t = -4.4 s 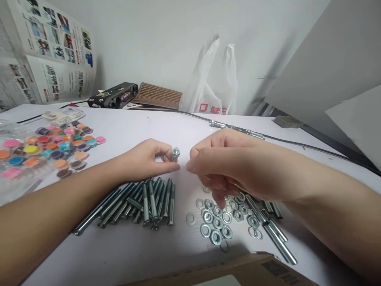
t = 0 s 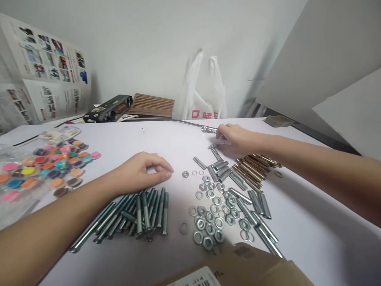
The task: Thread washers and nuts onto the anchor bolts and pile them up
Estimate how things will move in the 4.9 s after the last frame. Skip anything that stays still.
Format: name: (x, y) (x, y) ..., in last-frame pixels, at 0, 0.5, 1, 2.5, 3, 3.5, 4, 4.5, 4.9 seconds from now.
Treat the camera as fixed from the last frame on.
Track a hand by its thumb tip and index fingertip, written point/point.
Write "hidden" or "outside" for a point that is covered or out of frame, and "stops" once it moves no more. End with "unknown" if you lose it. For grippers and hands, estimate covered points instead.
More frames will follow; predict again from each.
silver anchor bolt: (219, 141) (213, 131) hidden hidden hidden hidden hidden hidden hidden
silver anchor bolt: (165, 213) (165, 213) (165, 213) (168, 161) (165, 162) stops
left hand: (172, 176)/(172, 174) (171, 176)/(173, 174) (168, 167)/(170, 170) (170, 170)/(169, 170) (170, 173)/(166, 173) (168, 173)/(166, 174) stops
right hand: (220, 144)/(220, 138) (212, 135)/(214, 132) (162, 189)/(189, 200) (173, 169)/(177, 159) (177, 181)/(207, 186) (181, 203)/(198, 213) (182, 205)/(190, 210) (181, 153)/(184, 160) (189, 141)/(202, 140)

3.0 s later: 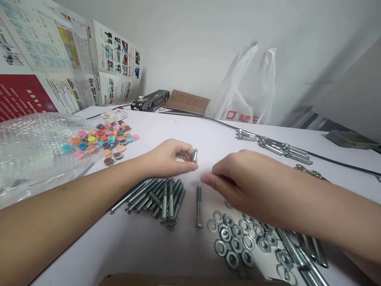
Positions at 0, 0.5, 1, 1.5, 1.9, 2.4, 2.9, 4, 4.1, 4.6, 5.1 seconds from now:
silver expansion sleeve: hidden hidden hidden hidden hidden (229, 156) (197, 151) (199, 158) (198, 157) (197, 159) (197, 161)
left hand: (198, 167)/(194, 167) (197, 168)/(194, 168) (197, 169)/(194, 168) (197, 170)/(195, 169) (196, 170)/(195, 169) (199, 170)/(194, 168) (199, 170)/(198, 167) (201, 168)/(204, 165) (201, 168)/(204, 165) (201, 167)/(203, 166) (201, 170)/(202, 167)
right hand: (208, 177)/(243, 193) (209, 201)/(225, 219) (210, 203)/(218, 212) (216, 149)/(219, 157) (226, 139)/(242, 141) (223, 160)/(240, 164) (200, 154)/(200, 161) (199, 150)/(193, 154) (198, 151)/(192, 154) (198, 152)/(197, 165) (203, 151)/(197, 153)

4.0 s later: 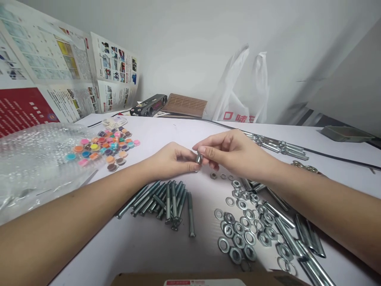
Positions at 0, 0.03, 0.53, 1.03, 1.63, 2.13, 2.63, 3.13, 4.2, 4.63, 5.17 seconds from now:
small spring washer: (230, 177) (230, 177) (230, 177) (230, 177) (229, 176) (201, 153) (198, 159) (198, 158) (198, 160) hidden hidden
silver hex nut: hidden hidden hidden hidden hidden hidden (236, 183) (236, 183) (233, 184) (202, 156) (199, 159)
left hand: (201, 168)/(204, 166) (201, 168)/(204, 166) (201, 168)/(203, 167) (201, 170)/(202, 168) (201, 169)/(202, 165) (202, 170)/(201, 169) (202, 169)/(200, 170) (201, 170)/(201, 169) (202, 171)/(201, 168) (201, 171)/(200, 170) (201, 171)/(191, 176)
right hand: (198, 152)/(193, 156) (198, 152)/(192, 156) (197, 154)/(197, 166) (202, 152)/(197, 154) (232, 177)/(236, 177) (206, 151)/(212, 160) (207, 140)/(234, 148) (222, 147)/(249, 152) (238, 196)/(243, 195) (204, 153)/(211, 163) (199, 155)/(200, 161)

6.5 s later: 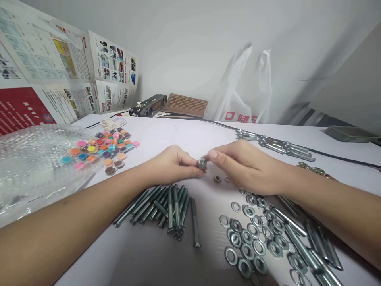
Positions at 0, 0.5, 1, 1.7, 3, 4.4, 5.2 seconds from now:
silver anchor bolt: (202, 164) (204, 163) (222, 155) (260, 138) hidden hidden hidden
silver anchor bolt: (195, 222) (195, 222) (195, 222) (195, 222) (200, 206) (202, 164) (204, 165)
silver expansion sleeve: hidden hidden hidden hidden hidden (244, 176) (218, 152)
left hand: (204, 174)/(203, 176) (204, 174)/(204, 176) (202, 158)/(204, 166) (202, 155)/(197, 171) (203, 156)/(199, 171) (206, 174)/(202, 174) (207, 175)/(201, 174)
right hand: (214, 155)/(227, 175) (210, 168)/(209, 169) (230, 142)/(239, 154) (268, 148)/(268, 146) (216, 214)/(231, 220) (246, 181)/(266, 183) (215, 159)/(212, 158)

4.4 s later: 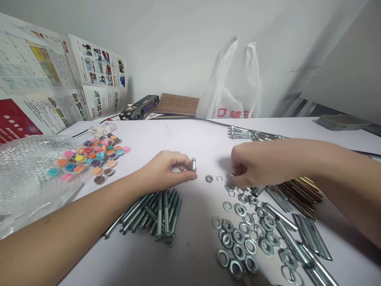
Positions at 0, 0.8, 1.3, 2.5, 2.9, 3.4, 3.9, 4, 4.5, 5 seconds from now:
silver expansion sleeve: (233, 175) (202, 154) (194, 163) (192, 165) (192, 168) (192, 168) hidden hidden hidden hidden
small flat washer: (227, 206) (227, 206) (227, 206) (206, 190) (192, 164) stops
small spring washer: (219, 179) (219, 179) (219, 179) (219, 179) (219, 179) (217, 177) (195, 160) (194, 161) (194, 163) hidden
silver hex nut: hidden (226, 190) (226, 190) (226, 190) (226, 190) (226, 190) (226, 190) (226, 190) (227, 189) (194, 160)
right hand: (235, 181)/(256, 181) (201, 161)/(199, 160) (199, 159)/(199, 155) (210, 196)/(217, 196) (191, 163)/(209, 171) (217, 179)/(227, 182) (189, 163)/(201, 168) (189, 163)/(200, 167) (226, 193)/(245, 189) (202, 165)/(201, 165)

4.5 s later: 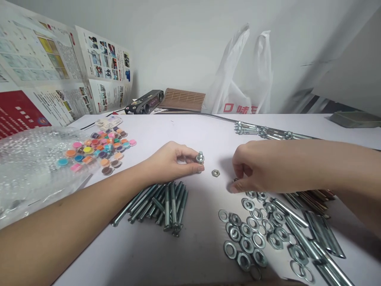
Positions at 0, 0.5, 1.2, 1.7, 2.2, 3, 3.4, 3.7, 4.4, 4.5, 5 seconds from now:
silver anchor bolt: (200, 158) (200, 159) (201, 158) (199, 158) (201, 157) (243, 127) (245, 125) stops
silver hex nut: (236, 182) (204, 151) (202, 154) (199, 156) (201, 156) (239, 125) stops
left hand: (204, 169)/(203, 169) (203, 169)/(203, 169) (202, 170)/(201, 171) (202, 170)/(202, 171) (204, 166)/(202, 169) (193, 137)/(194, 157) (193, 138)/(193, 160) (193, 138)/(194, 159) (190, 137)/(193, 160) stops
right hand: (234, 187)/(254, 184) (211, 157)/(210, 157) (210, 149)/(210, 154) (214, 142)/(224, 165) (206, 161)/(197, 163) (243, 135)/(241, 132) (237, 130)/(251, 131) (249, 134)/(267, 138) (257, 152)/(260, 157) (259, 155)/(261, 159) (161, 202)/(193, 206)

